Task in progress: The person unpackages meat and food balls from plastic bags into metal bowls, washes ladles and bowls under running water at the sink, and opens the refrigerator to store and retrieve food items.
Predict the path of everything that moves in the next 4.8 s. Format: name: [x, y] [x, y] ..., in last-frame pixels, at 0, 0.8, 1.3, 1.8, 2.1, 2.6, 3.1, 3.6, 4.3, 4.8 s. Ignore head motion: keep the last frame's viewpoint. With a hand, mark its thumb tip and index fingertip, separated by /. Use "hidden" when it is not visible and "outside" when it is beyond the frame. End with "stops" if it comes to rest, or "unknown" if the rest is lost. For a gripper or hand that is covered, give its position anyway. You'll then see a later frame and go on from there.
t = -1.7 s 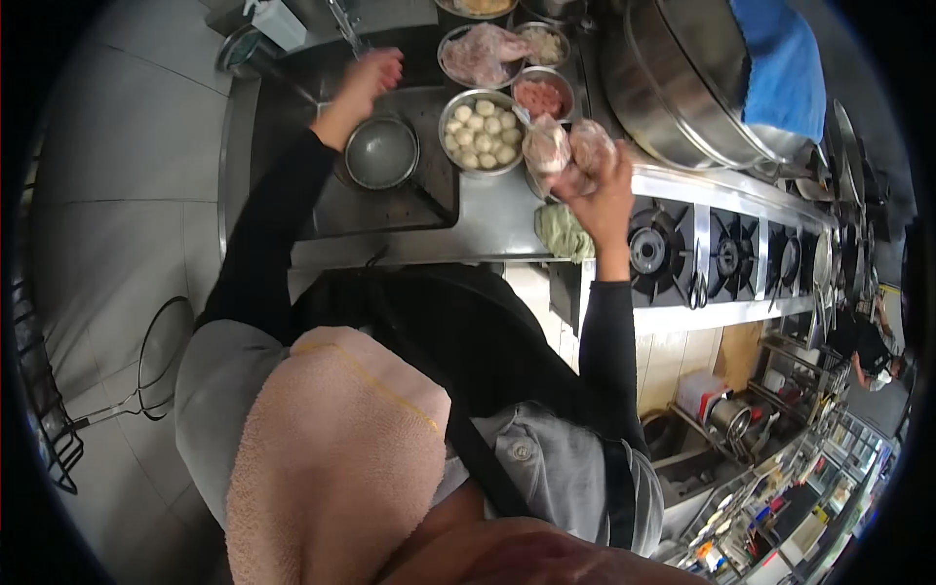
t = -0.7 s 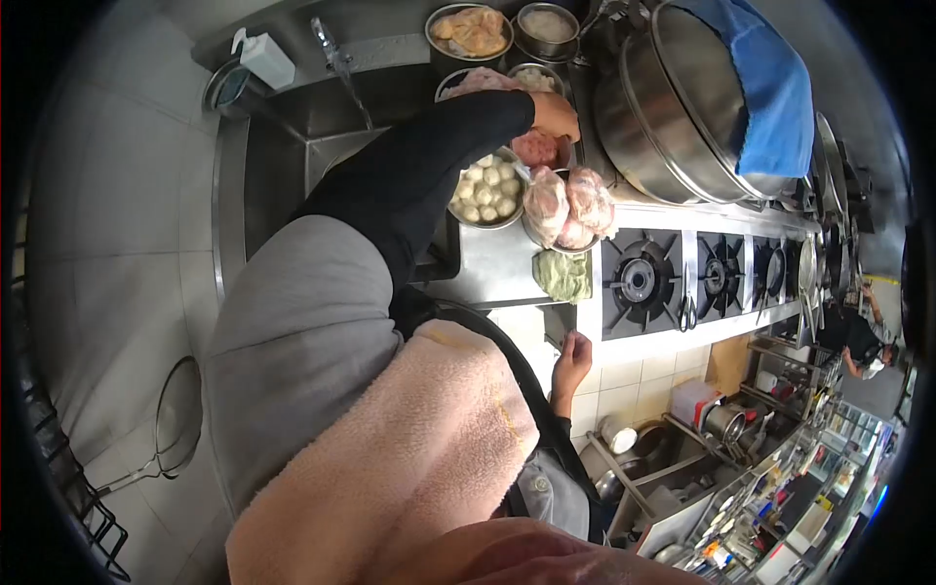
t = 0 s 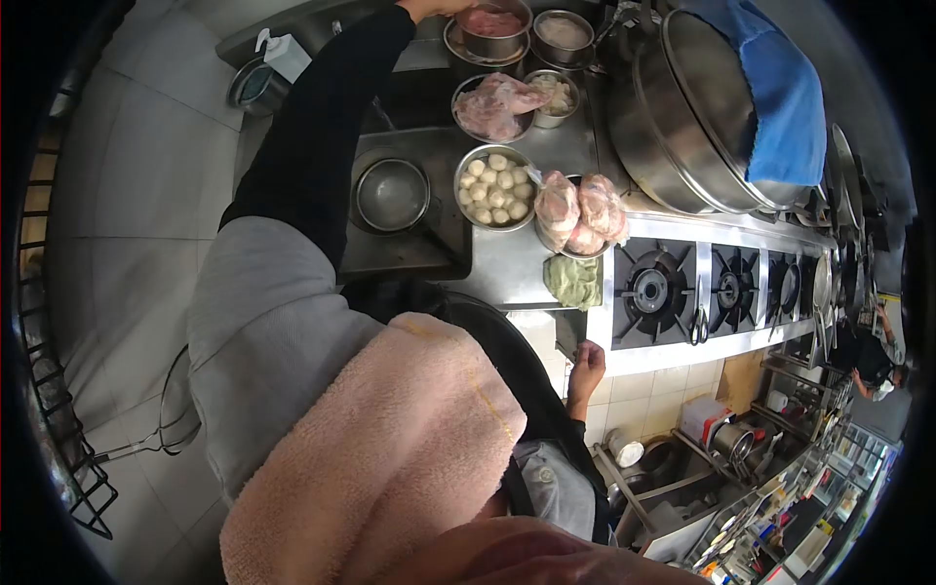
small metal bowl of red minced meat: [493, 25] [459, 30] hidden hidden hidden hidden hidden hidden hidden hidden
metal bowl with a flat pink bag of meat: [493, 107] [493, 107] [498, 104] [511, 100] stops
small metal bowl of pale chopped food: [551, 95] [551, 95] [556, 92] [576, 112] stops
small empty steel bowl: [392, 195] [392, 195] [392, 195] [392, 195] [392, 195] [392, 195] [392, 195] [395, 195] [309, 180] [365, 161]
left hand: [470, 4]/[474, 2] outside [465, 109]/[458, 100] [474, 179]/[464, 173] [467, 177]/[458, 176] [455, 149]/[443, 148] [353, 167]/[357, 164] [371, 202]/[373, 206] [295, 146]/[291, 126] [359, 134]/[359, 121]
right hand: [585, 343]/[583, 344] [570, 351]/[569, 353] [556, 119]/[554, 106] [617, 208]/[629, 218] [582, 247]/[582, 250] [590, 146]/[599, 145] [635, 178]/[637, 166] [564, 364]/[565, 361] [392, 247]/[391, 235] [425, 251]/[435, 248]

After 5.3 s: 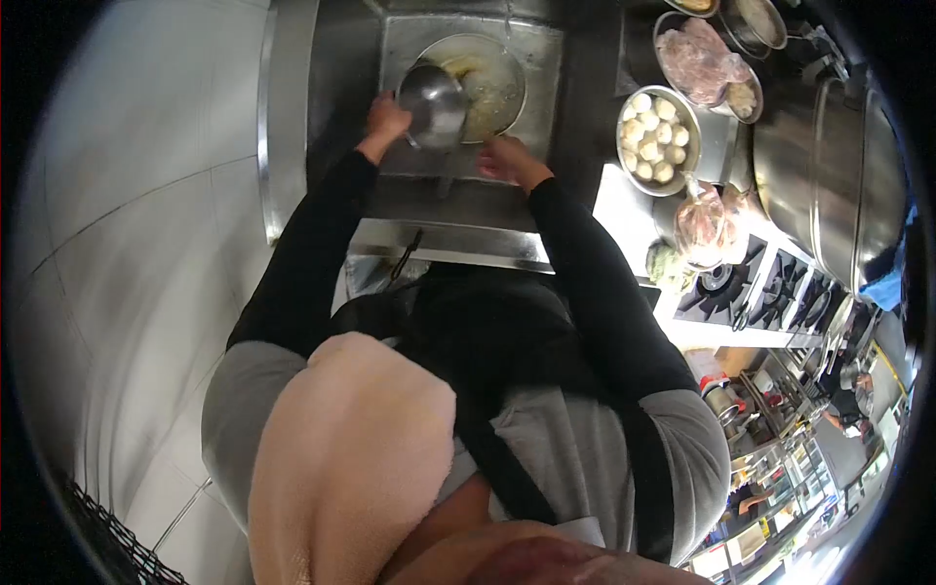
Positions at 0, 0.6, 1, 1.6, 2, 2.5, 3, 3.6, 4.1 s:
small empty steel bowl: [431, 107] [456, 93] [442, 144] stops
long-handled steel ladle: [507, 122] [519, 107] [556, 62] [564, 67] [577, 64] [543, 24] [541, 5] [552, 9] [546, 27]
left hand: [403, 110]/[393, 90] [441, 90]/[415, 74] [555, 4]/outside outside outside outside outside outside outside
right hand: [484, 138]/[484, 144] [505, 136]/[498, 143] [568, 114]/[557, 132] [589, 149]/[581, 170] [600, 143]/[592, 164] [556, 72]/[555, 94] [538, 48]/[560, 61] [550, 72]/[563, 77] [557, 63]/[579, 48]

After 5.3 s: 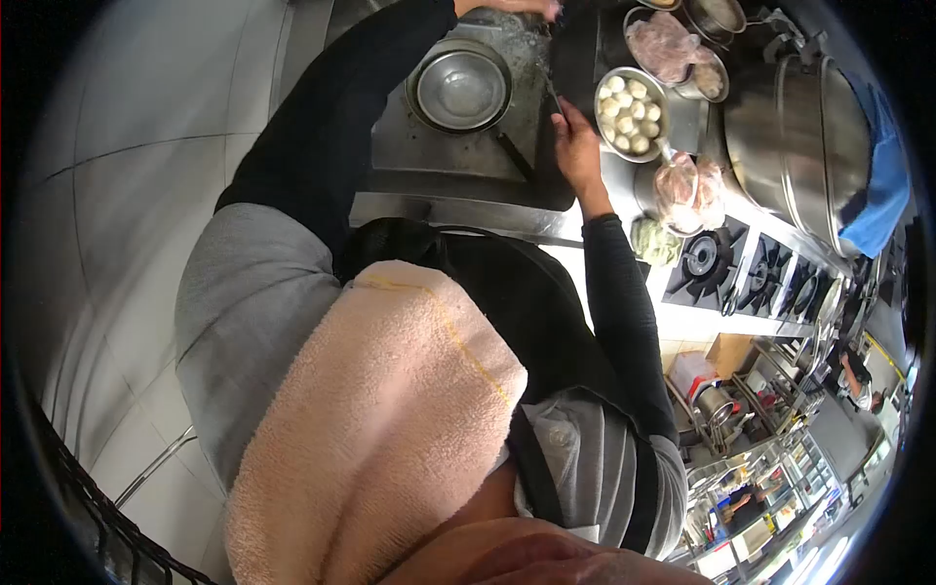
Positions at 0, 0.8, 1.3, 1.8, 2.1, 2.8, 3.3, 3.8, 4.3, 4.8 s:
metal bowl of white food balls: [630, 114] [630, 114] [630, 114] [630, 114] [630, 114] [630, 114] [630, 119] [590, 146] [623, 192] [624, 193]
metal bowl with bagged meat chunks: [686, 193] [686, 193] [686, 193] [686, 193] [686, 193] [686, 193] [688, 181] [679, 123] stops
small empty steel bowl: [461, 89] [496, 52] [444, 122] [529, 127] stops
long-handled steel ladle: [553, 76] [597, 151] [716, 236] [720, 193] [719, 182] [711, 178] [715, 164] [718, 176] [720, 188] [682, 202]
left hand: [548, 11]/[544, 14] [450, 30]/[462, 25] [417, 133]/[414, 123] [592, 65]/[583, 69] [636, 26]/[629, 31] [701, 94]/[699, 81] [619, 101]/[603, 93] [563, 146]/[556, 135] [602, 183]/[595, 178] [556, 140]/[556, 140]
right hand: [558, 115]/[562, 105] [614, 224]/[619, 224] [677, 287]/[677, 306] [690, 238]/[687, 251] [686, 231]/[685, 242] [689, 225]/[687, 232] [688, 214]/[686, 221] [680, 162]/[681, 173] [710, 237]/[708, 236] [668, 234]/[674, 234]

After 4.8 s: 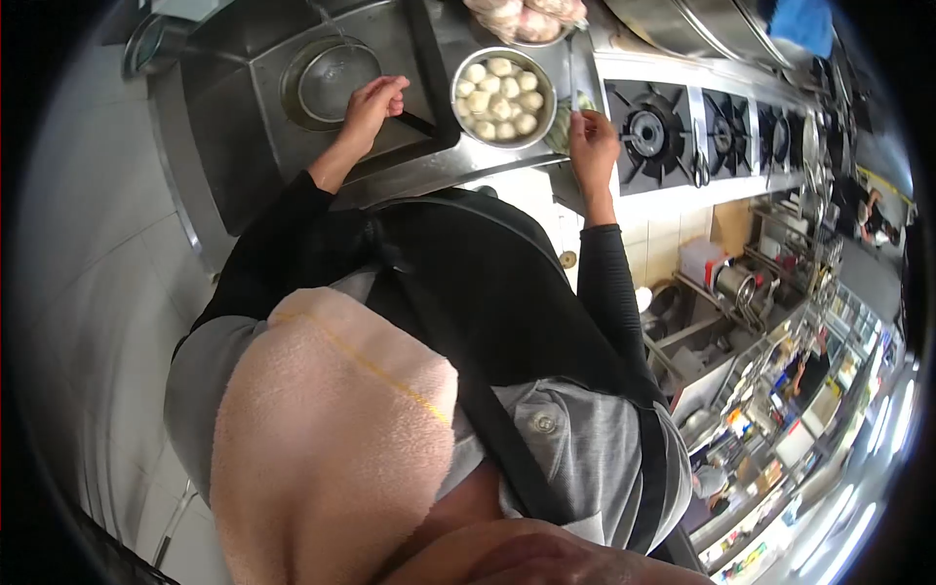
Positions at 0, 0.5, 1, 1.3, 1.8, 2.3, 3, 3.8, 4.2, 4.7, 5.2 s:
metal bowl of white food balls: [502, 98] [453, 58] [393, 17] [423, 47] [467, 96] [392, 85] [741, 207] [737, 286] [726, 320] [708, 329] [684, 360]
long-handled steel ladle: [576, 80] [579, 92] [581, 103] [581, 103] [581, 103] hidden hidden hidden hidden hidden hidden
grey refrigerator door: hidden hidden outside outside outside outside outside outside [610, 489] [656, 435] [632, 491]
container wrapped in white plastic: hidden hidden hidden hidden hidden hidden hidden hidden hidden [681, 473] [515, 452]
left hand: [402, 84]/[406, 83] [478, 82]/[472, 52] [501, 84]/[500, 68] [446, 64]/[434, 31] [432, 100]/[427, 84] [350, 107]/[376, 84] [742, 219]/[737, 199] [732, 304]/[725, 301] [725, 324]/[716, 321] [725, 327]/[714, 327] [701, 362]/[690, 358]
right hand: [570, 117]/[579, 115] [470, 70]/[479, 66] [290, 80]/[296, 61] [357, 57]/[359, 45] [515, 105]/[526, 100] [598, 244]/[593, 249] [566, 348]/[566, 346] [637, 431]/[612, 425] [675, 433]/[654, 427] [709, 406]/[699, 427] [528, 454]/[520, 438]

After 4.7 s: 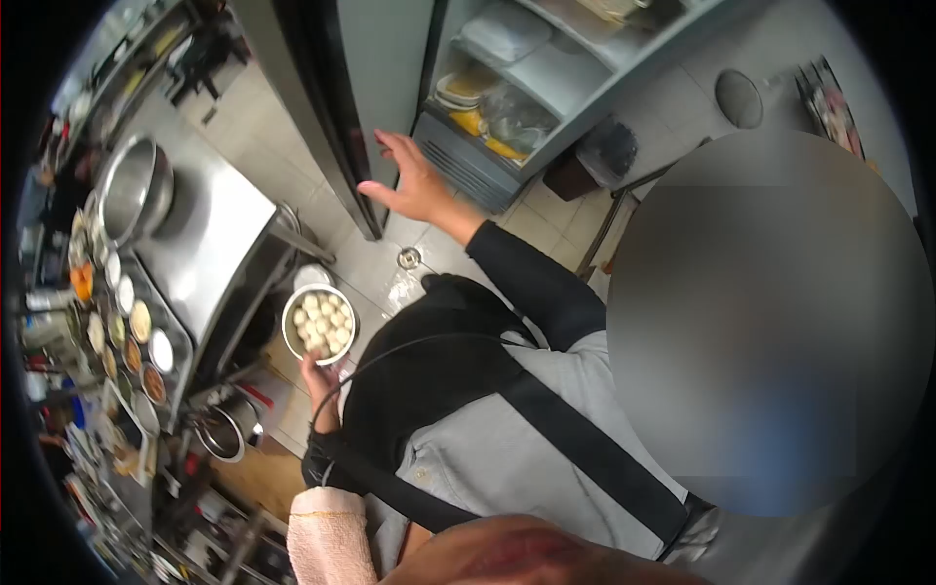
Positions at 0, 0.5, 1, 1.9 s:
metal bowl of white food balls: [320, 323] [331, 243] [375, 137] hidden
grey refrigerator door: [329, 102] [288, 7] stops
container wrapped in white plastic: [506, 32] [492, 40] [501, 45] [532, 84]
left hand: [313, 352]/[313, 336] [325, 265]/[326, 258] [357, 148]/[361, 146] [497, 16]/[500, 19]
right hand: [370, 186]/[389, 131] [523, 45]/[518, 59] [533, 38]/[526, 38] [565, 82]/[575, 96]

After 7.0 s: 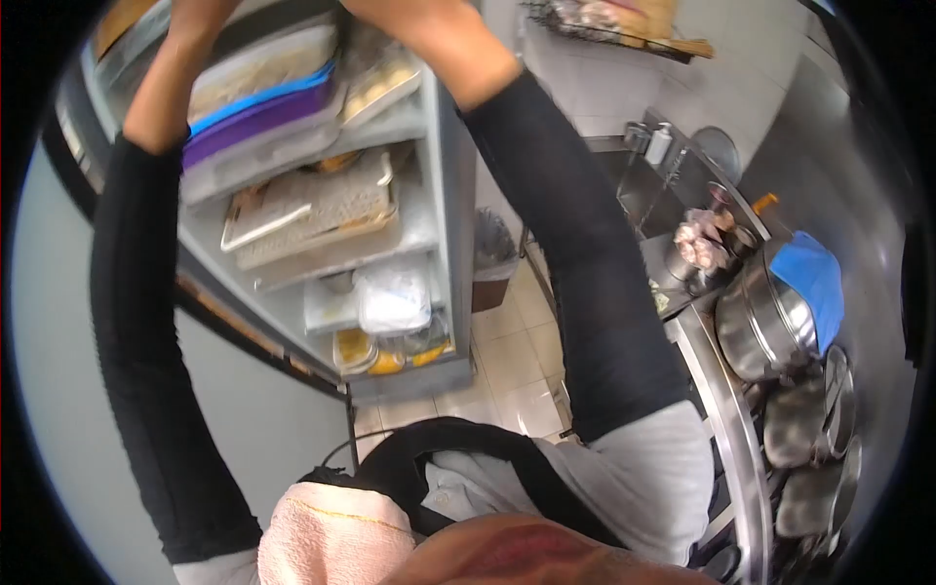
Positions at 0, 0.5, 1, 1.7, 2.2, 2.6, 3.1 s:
large steel mixing bowl: hidden outside outside outside [505, 380] [580, 301] hidden
left hand: outside [286, 469]/[283, 463] outside outside [482, 417]/[474, 409] [558, 302]/[557, 304] [622, 302]/[619, 299]
right hand: outside [420, 384]/[421, 384] [421, 415]/[423, 419] [524, 468]/[522, 463] [600, 417]/[596, 414] [650, 447]/[647, 450] [608, 452]/[606, 456]

